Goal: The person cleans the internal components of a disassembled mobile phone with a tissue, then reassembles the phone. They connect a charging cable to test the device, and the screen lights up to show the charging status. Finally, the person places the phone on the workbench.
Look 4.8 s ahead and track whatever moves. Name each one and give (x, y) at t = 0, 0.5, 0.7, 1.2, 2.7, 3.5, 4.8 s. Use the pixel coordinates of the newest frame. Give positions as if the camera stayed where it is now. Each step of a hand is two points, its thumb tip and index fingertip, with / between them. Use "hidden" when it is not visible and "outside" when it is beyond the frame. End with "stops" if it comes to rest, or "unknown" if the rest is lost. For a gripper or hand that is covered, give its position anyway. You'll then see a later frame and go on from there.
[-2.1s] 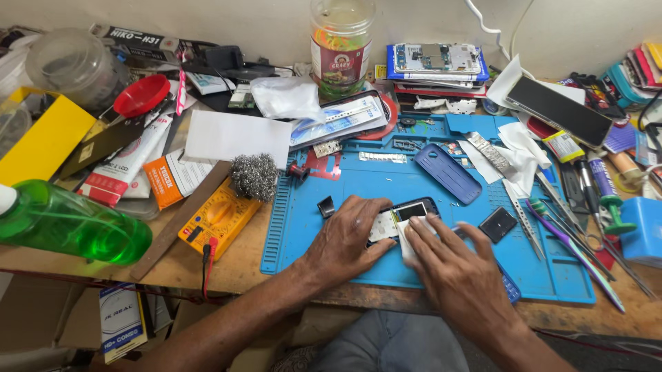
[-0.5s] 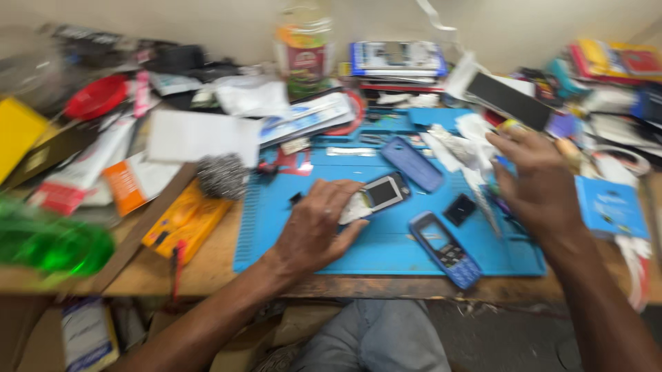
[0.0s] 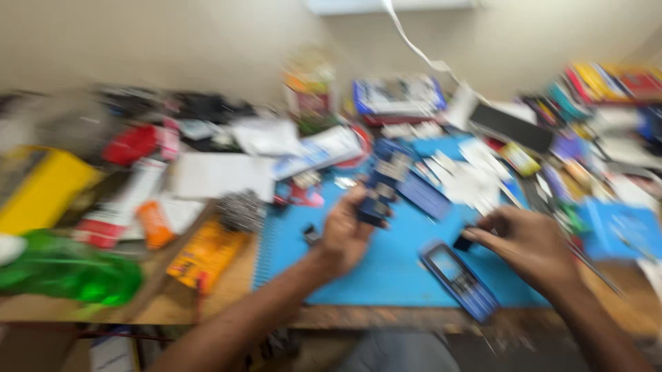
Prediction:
opened blue phone body with screen and circuit board: (383, 183) (404, 182) (402, 186) (404, 187) (408, 179) (402, 178) (403, 185)
black phone battery: (467, 239) (403, 191) (399, 197) (398, 199) hidden hidden hidden
left hand: (362, 186)/(379, 174) (380, 186)/(401, 180) (379, 190)/(402, 182) (382, 190)/(400, 183) (404, 193)/(406, 183) (396, 193)/(398, 184) (393, 193)/(402, 188)
right hand: (464, 232)/(478, 222) (421, 190)/(418, 176) (413, 197)/(411, 182) (405, 211)/(401, 190) (418, 198)/(412, 186) (411, 199)/(405, 189) (412, 205)/(405, 194)

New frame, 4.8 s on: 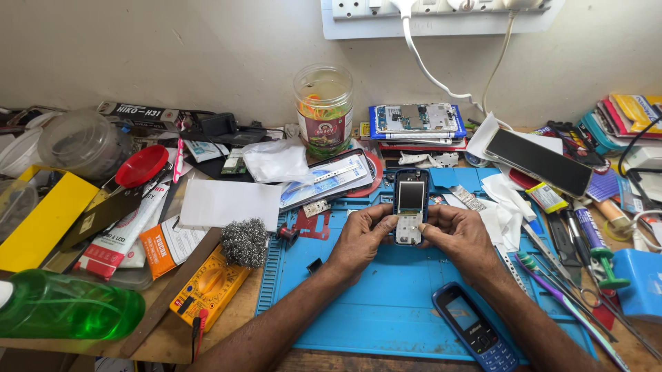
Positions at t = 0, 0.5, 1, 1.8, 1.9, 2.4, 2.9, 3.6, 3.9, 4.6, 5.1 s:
left hand: (398, 216)/(409, 210) (400, 221)/(410, 216) (399, 219)/(409, 215) (406, 227)/(407, 219) (405, 226)/(406, 219) (404, 223)/(406, 216) (401, 221)/(401, 226) (401, 221)/(402, 222) (403, 222)/(404, 219) (404, 230)/(406, 215) (403, 230)/(405, 215)

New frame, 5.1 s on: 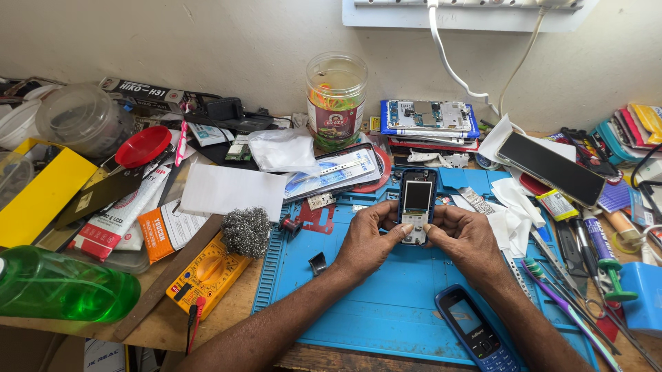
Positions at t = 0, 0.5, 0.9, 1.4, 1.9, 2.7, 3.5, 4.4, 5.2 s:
opened blue phone body with screen and circuit board: (417, 206) (418, 207) (419, 206) (417, 204) (418, 205) (419, 205) (418, 205) (407, 191) (407, 191)
white keypad dome sheet: (415, 229) (415, 229) (416, 229) (416, 227) (416, 227) (415, 228) (416, 229) (411, 213) (410, 213)
left hand: (411, 228)/(413, 213) (408, 227)/(412, 212) (406, 226)/(413, 209) (405, 227)/(413, 209) (410, 223)/(413, 209) (411, 224)/(414, 210) (410, 224)/(412, 211) (402, 207)/(407, 194) (401, 209)/(407, 193)
right hand: (426, 230)/(421, 218) (426, 230)/(422, 219) (425, 229)/(421, 218) (427, 228)/(422, 216) (426, 228)/(420, 218) (426, 228)/(420, 218) (428, 226)/(421, 217) (434, 216)/(435, 196) (430, 224)/(430, 199)

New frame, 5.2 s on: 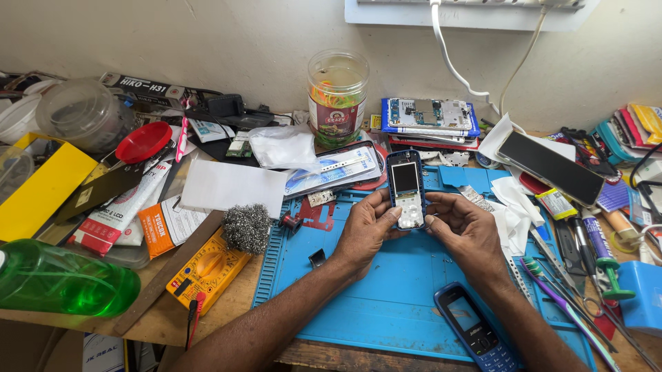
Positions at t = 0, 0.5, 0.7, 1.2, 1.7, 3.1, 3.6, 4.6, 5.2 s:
opened blue phone body with screen and circuit board: (407, 190) (409, 191) (407, 191) (409, 192) (408, 193) (402, 186) (404, 185) (408, 215) (391, 247)
white keypad dome sheet: (410, 212) (411, 214) (409, 214) (411, 215) (410, 216) (405, 228) (441, 225) (444, 220) (424, 231)
left hand: (400, 208)/(406, 192) (403, 210)/(408, 192) (401, 209)/(407, 192) (402, 212)/(407, 195) (401, 210)/(407, 194) (395, 209)/(405, 190) (397, 212)/(406, 187) (399, 225)/(404, 204) (408, 213)/(407, 219)
right hand: (429, 223)/(429, 198) (424, 225)/(425, 199) (426, 227)/(425, 199) (427, 228)/(426, 202) (425, 228)/(423, 201) (420, 237)/(420, 229) (456, 224)/(455, 223) (456, 219)/(458, 218) (437, 230)/(437, 230)

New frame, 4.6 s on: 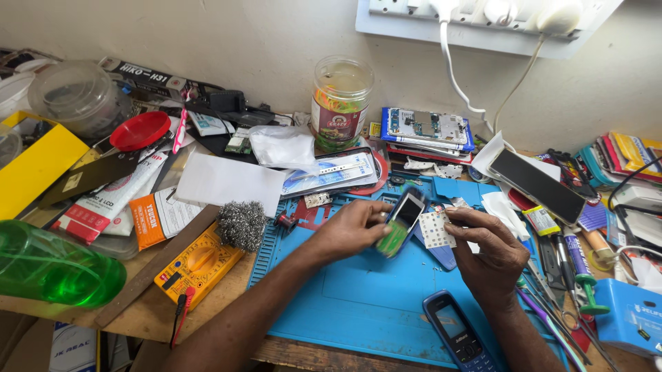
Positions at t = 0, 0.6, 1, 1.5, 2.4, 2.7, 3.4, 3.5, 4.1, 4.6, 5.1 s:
opened blue phone body with screen and circuit board: (400, 222) (383, 253) (383, 253) (383, 251) (408, 206) stops
white keypad dome sheet: (435, 229) (416, 239) (403, 247) (453, 212) (409, 229) stops
left hand: (391, 231)/(397, 211) (401, 219)/(399, 226) (402, 233)/(395, 245) (375, 266)/(362, 236) (390, 221)/(397, 207) (392, 224)/(398, 206) (394, 234)/(398, 208) stops
right hand: (448, 229)/(449, 228) (429, 239)/(429, 239) (417, 247)/(418, 247) (450, 217)/(454, 208) (421, 233)/(420, 222) (417, 234)/(419, 223) (416, 234)/(417, 223) (415, 235)/(416, 224) (412, 232)/(416, 217) (413, 234)/(419, 217) (413, 232)/(423, 212)

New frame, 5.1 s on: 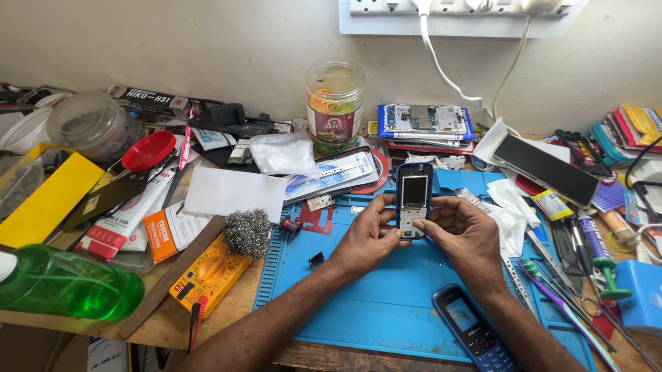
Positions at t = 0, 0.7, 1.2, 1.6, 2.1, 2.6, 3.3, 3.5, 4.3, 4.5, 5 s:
opened blue phone body with screen and circuit board: (414, 200) (412, 204) (410, 205) (412, 206) (410, 196) (408, 199) (411, 206) (411, 206) (415, 168) (420, 179) (418, 187)
white keypad dome sheet: (412, 222) (411, 228) (409, 228) (410, 228) (408, 218) (406, 221) (408, 228) (408, 228) (411, 191) (416, 201) (414, 209)
left hand: (399, 230)/(401, 199) (407, 223)/(403, 204) (402, 220)/(403, 204) (404, 222)/(404, 208) (407, 232)/(398, 223) (409, 228)/(401, 218) (408, 226)/(404, 220) (407, 225)/(403, 219) (415, 186)/(415, 175) (417, 196)/(417, 187) (416, 206)/(414, 197)
right hand: (420, 225)/(429, 204) (422, 224)/(422, 217) (419, 227)/(420, 218) (423, 221)/(420, 219) (420, 228)/(416, 211) (417, 232)/(415, 217) (422, 231)/(421, 222) (421, 228)/(419, 221) (423, 188)/(419, 183) (427, 200)/(422, 190) (427, 209)/(423, 199)

